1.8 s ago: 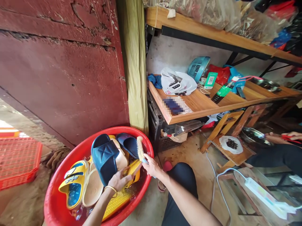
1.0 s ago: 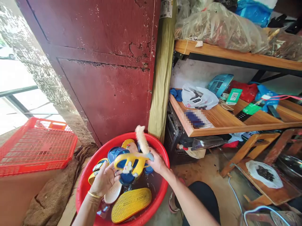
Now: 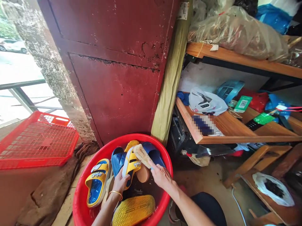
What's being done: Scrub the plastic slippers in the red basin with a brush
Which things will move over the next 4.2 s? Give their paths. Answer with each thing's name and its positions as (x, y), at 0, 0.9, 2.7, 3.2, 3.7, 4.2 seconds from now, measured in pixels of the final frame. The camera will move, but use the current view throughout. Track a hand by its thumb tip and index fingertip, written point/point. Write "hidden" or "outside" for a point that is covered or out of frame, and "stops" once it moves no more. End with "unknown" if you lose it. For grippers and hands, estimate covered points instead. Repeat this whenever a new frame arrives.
scrub brush with blue handle: (145, 158) (137, 175) (154, 161) (151, 163) (155, 151) (124, 176)
yellow slipper with blue insole: (131, 165) (131, 165) (129, 165) (130, 161) (131, 161) (134, 160)
left hand: (130, 177)/(129, 166) (133, 170)/(131, 165) (130, 171)/(123, 162) (138, 173)/(134, 160) (132, 182)/(138, 170) (133, 169)/(137, 168)
right hand: (151, 173)/(147, 162) (137, 184)/(133, 174) (157, 179)/(155, 169) (156, 182)/(156, 168) (156, 172)/(154, 163) (135, 190)/(129, 178)

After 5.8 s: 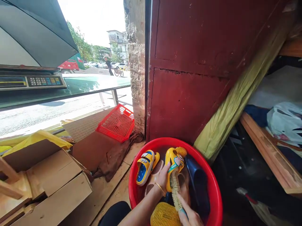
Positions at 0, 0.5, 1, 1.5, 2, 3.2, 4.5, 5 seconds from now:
scrub brush with blue handle: (177, 195) (172, 191) (181, 187) (202, 205) (195, 201) (192, 200) (177, 193) (178, 180)
yellow slipper with teal insole: (174, 167) (163, 157) (166, 164) (158, 166) stops
yellow closed-toe clog: (165, 215) (165, 215) (165, 215) (165, 215) (168, 219) (164, 213) (168, 175) (167, 175)
left hand: (171, 163)/(177, 166) (163, 156)/(170, 158) (165, 157)/(165, 159) (176, 195)/(174, 187) outside/(179, 211) (173, 188)/(178, 184) (167, 169)/(172, 173) (165, 170)/(171, 173)
right hand: (180, 206)/(176, 192) (181, 214)/(174, 196) (187, 207)/(185, 187) (202, 209)/(199, 201) (196, 213)/(194, 201) (194, 215)/(196, 200) (182, 212)/(175, 193) (177, 199)/(175, 186)

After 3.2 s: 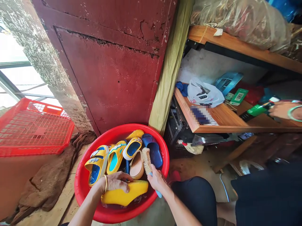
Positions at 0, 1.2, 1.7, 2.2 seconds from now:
scrub brush with blue handle: (149, 167) (134, 170) (132, 160) (139, 143)
yellow closed-toe clog: (125, 193) (128, 159) (126, 160) hidden
left hand: (126, 169)/(132, 163) (122, 155)/(129, 156) (119, 157)/(127, 157) unknown
right hand: (150, 176)/(151, 165) (140, 181)/(132, 171) (134, 175)/(131, 166) (136, 157)/(141, 144)

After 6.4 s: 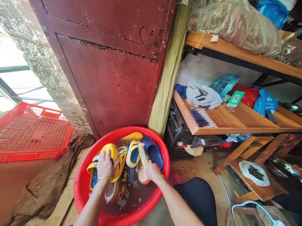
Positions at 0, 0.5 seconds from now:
scrub brush with blue handle: (144, 158) (161, 156)
beige clog: (143, 173) (149, 166)
left hand: (117, 158)/(108, 151) (126, 158)/(122, 153)
right hand: (148, 171)/(148, 164) (154, 166)/(155, 166)

